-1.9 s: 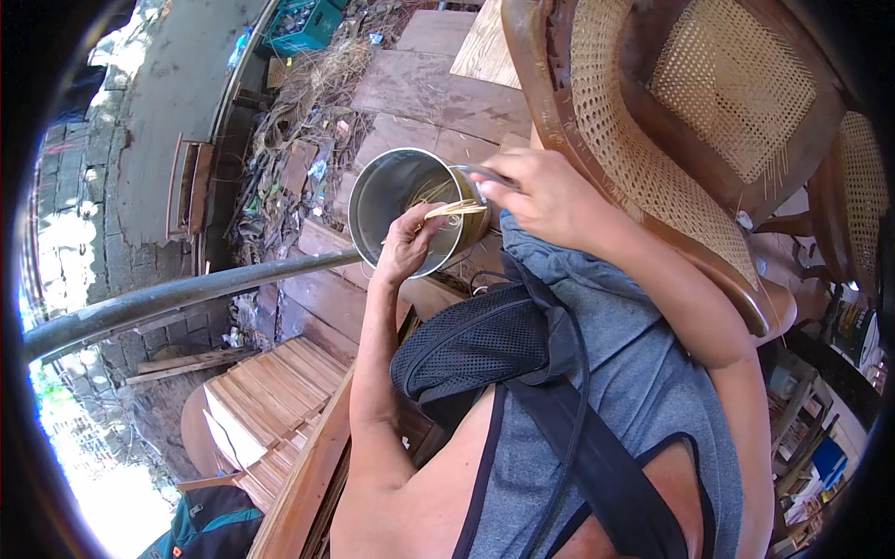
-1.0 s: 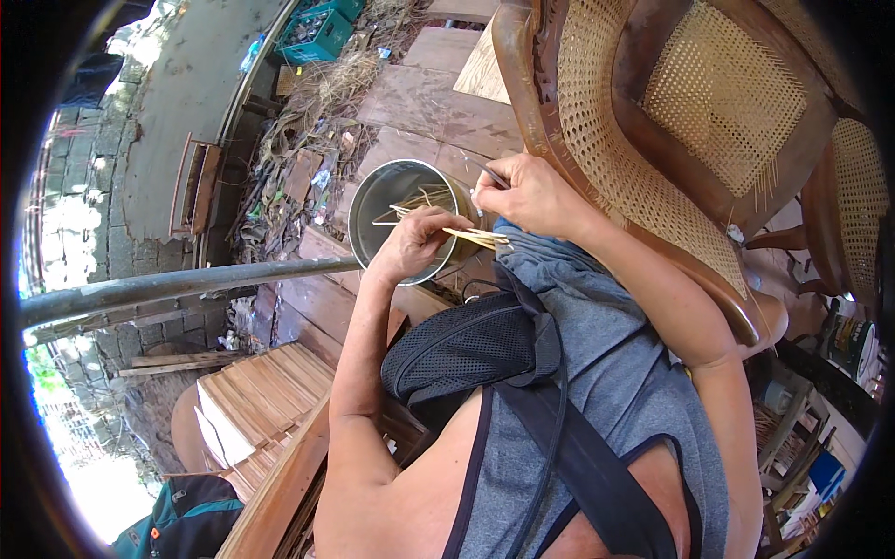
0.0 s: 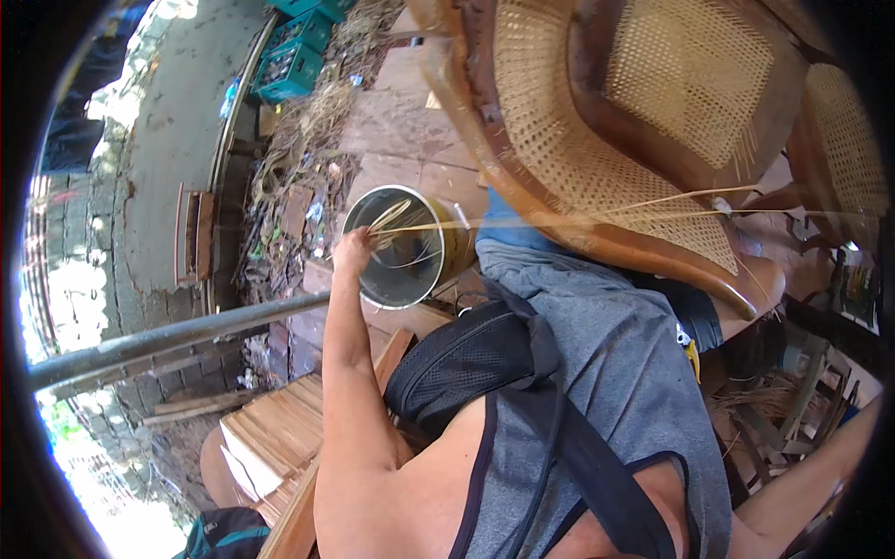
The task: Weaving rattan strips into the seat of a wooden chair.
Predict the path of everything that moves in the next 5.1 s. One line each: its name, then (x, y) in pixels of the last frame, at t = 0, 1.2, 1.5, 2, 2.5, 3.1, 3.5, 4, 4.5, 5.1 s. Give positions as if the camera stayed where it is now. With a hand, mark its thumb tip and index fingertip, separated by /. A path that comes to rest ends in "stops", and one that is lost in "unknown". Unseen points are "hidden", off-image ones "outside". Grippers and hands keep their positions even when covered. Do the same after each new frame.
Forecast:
long rattan strip: (601, 217) (770, 261) (785, 251) (787, 219) (763, 209) (786, 202) (794, 198) (834, 183) (682, 159) (702, 182)
folded bundle of rattan strips: (389, 224) (471, 243) stops
small knife with pale wrapped handle: hidden (808, 316) (854, 318) (772, 251) (785, 246) (796, 226) (817, 243) (869, 280) (812, 256) (750, 238)
small white rag: (722, 205) (722, 205) (722, 205) (722, 205) (722, 205) (722, 205) (722, 205) (722, 205) (710, 202) (737, 227)
left hand: (365, 238)/(367, 231) (679, 255)/(679, 254) (685, 229)/(681, 232) (741, 216)/(744, 216) (711, 199)/(713, 199) (761, 199)/(760, 203) (752, 193)/(750, 193) (759, 132)/(756, 132) (665, 136)/(663, 135) (646, 158)/(641, 158)

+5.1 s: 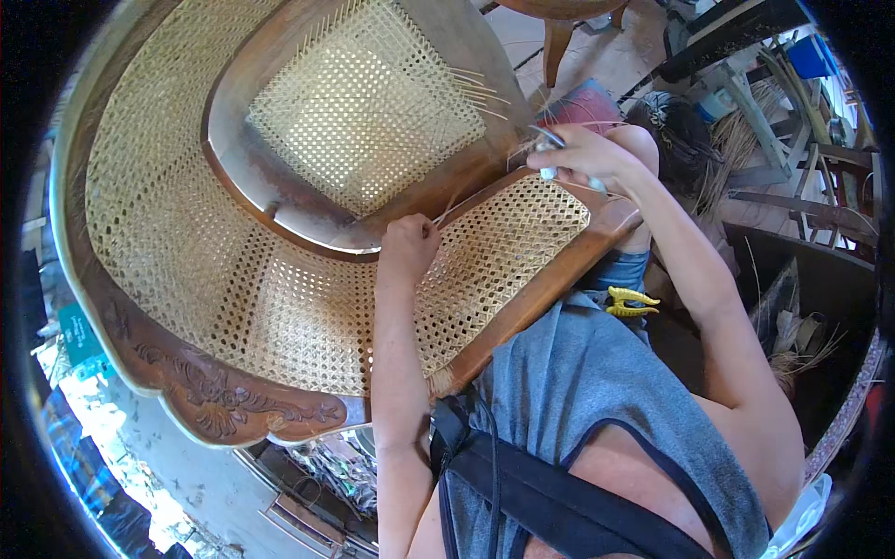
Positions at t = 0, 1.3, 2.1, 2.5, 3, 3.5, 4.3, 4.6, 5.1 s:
long rattan strip: (482, 179) (573, 179) (514, 261) (524, 191) (450, 229) (536, 187) (363, 71) (494, 153) (502, 185)
small knife with pale wrapped handle: (568, 154) (662, 132) (606, 207) (611, 107) (675, 25) (627, 123) outside (667, 44) (569, 114)
small white rag: (547, 168) (671, 90) (579, 186) (610, 67) outside (645, 82) outside (658, 2) (558, 72)
left hand: (431, 229)/(429, 231) (511, 271)/(518, 261) (440, 389)/(406, 346) (461, 353)/(462, 328) (236, 501)/(208, 479) (519, 250)/(500, 241) (215, 536)/(211, 537) (215, 504)/(197, 489) (473, 286)/(477, 279)
right hand: (537, 173)/(546, 172) (623, 76)/(631, 73) (550, 196)/(548, 185) (568, 56)/(577, 61) outside (553, 78)/(579, 71) outside outside (516, 82)/(534, 72)

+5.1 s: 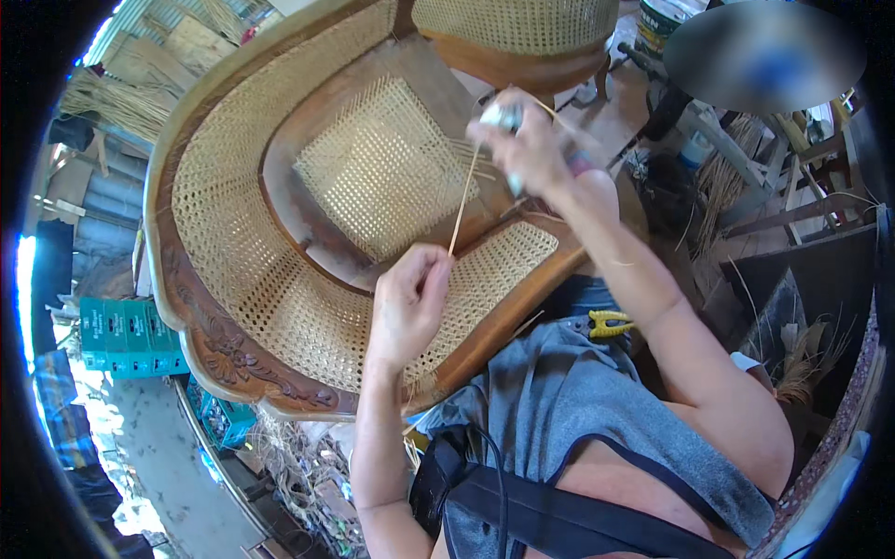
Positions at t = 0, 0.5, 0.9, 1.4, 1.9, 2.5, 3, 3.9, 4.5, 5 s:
long rattan strip: (464, 198) (314, 403) (380, 283) (374, 313) (382, 334) (389, 324) (444, 238) (604, 123) (603, 125) (552, 115)
small knife with pale wrapped handle: (515, 151) (480, 193) (451, 231) (413, 281) (435, 262) (477, 210) (553, 129) (672, 134) (673, 118) (671, 117)
small white rag: (495, 119) (519, 182) (512, 206) stops
left hand: (442, 267)/(447, 265) (323, 447)/(329, 448) (364, 353)/(368, 344) (368, 368)/(375, 367) (369, 413)/(376, 413) (368, 432)/(373, 433) (345, 452)/(343, 453) (550, 152)/(554, 147) (550, 164)/(552, 173) (449, 167)/(445, 174)
right hand: (472, 131)/(489, 126) (532, 182)/(525, 168) (523, 202)/(505, 195) (374, 275)/(380, 286) (398, 246)/(395, 253) (435, 171)/(432, 178) (519, 93)/(521, 106) (652, 94)/(648, 95) (653, 81)/(656, 91) (662, 67)/(660, 75)

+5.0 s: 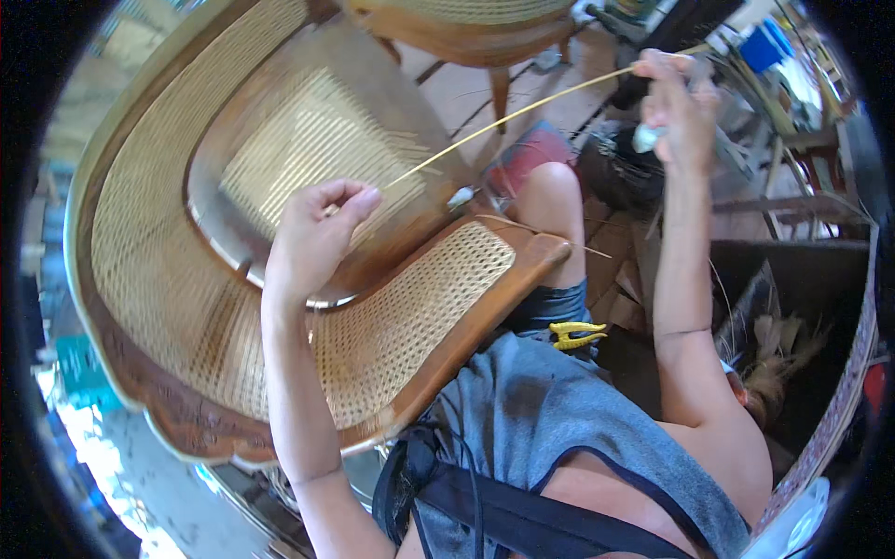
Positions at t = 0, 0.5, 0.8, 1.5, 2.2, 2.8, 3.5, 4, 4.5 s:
long rattan strip: (503, 120) (484, 113) (464, 159) (403, 315) (246, 339) (359, 135) (337, 145) (347, 235) (428, 146)
small knife with pale wrapped handle: (660, 119) (702, 69) (415, 313) (163, 306) (251, 172) (472, 116) (357, 129) (399, 70) (631, 324)
left hand: (374, 196)/(372, 201) (370, 203)/(373, 213) (197, 104)/(213, 82) (132, 432)/(123, 390) (127, 491)/(107, 460) (178, 258)/(168, 259) (329, 161)/(334, 147) (324, 161)/(331, 158) (415, 170)/(432, 144)
right hand: (655, 55)/(650, 64) (687, 14)/(679, 15) (395, 313)/(363, 288) (190, 324)/(198, 275) (252, 177)/(258, 160) (433, 116)/(445, 123) (352, 140)/(357, 131) (376, 85)/(389, 78) (567, 350)/(558, 321)

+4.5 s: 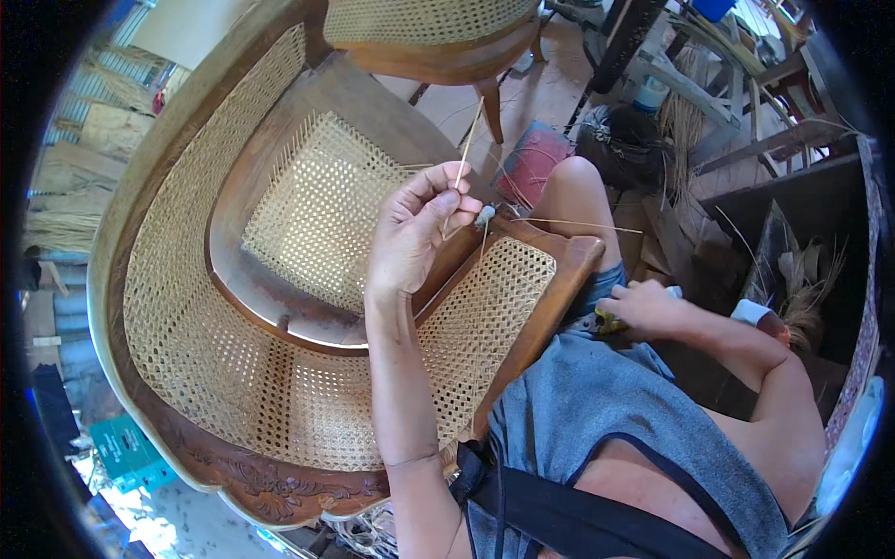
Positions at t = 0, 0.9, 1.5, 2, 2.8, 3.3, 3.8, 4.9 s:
long rattan strip: (463, 168) (497, 194) (505, 249) hidden hidden hidden hidden (335, 386)
small knife with pale wrapped handle: (671, 293) hidden hidden hidden (510, 272) (322, 201) (320, 196) (364, 188)
yellow-handled snips: (606, 323) (559, 241) (590, 249) (602, 317) (598, 303) stops
left hand: (456, 192)/(465, 165) (480, 208)/(484, 208) (488, 237)/(492, 233) (93, 317)/(81, 255) (272, 181)/(271, 182) (269, 179)/(267, 184) (271, 181)/(269, 182) (296, 171)/(298, 169)
right hand: (619, 332)/(604, 308) (565, 277)/(542, 232) (601, 279)/(572, 248) (620, 329)/(592, 306) (449, 286)/(468, 282) (288, 193)/(305, 204) (295, 192)/(306, 203) (321, 166)/(341, 182)

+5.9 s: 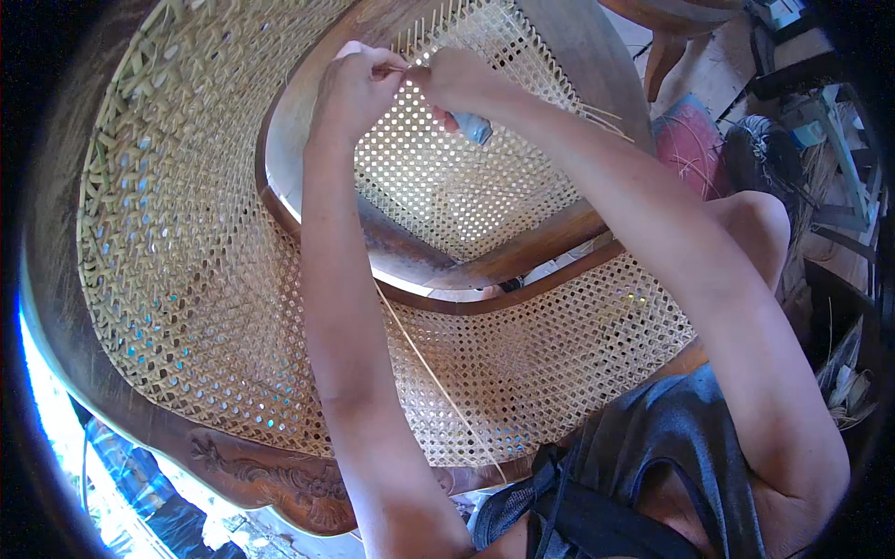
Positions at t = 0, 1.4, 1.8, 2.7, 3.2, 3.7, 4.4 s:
long rattan strip: (427, 366) (430, 387) (432, 388) (425, 395) (385, 325) (412, 323) (417, 344)
small knife with pale wrapped handle: (461, 117) (466, 129) (469, 127) (541, 132) (379, 99) (591, 98) (493, 129)
left hand: (399, 72)/(397, 64) (413, 62)/(403, 59) (409, 61)/(400, 58) (355, 80)/(352, 61) (320, 89)/(317, 83) (383, 61)/(365, 58) (429, 58)/(422, 51)
right hand: (413, 78)/(437, 107) (436, 91)/(444, 111) (440, 91)/(448, 112) (500, 91)/(498, 101) (390, 114)/(392, 101) (570, 103)/(577, 100) (470, 104)/(481, 123)

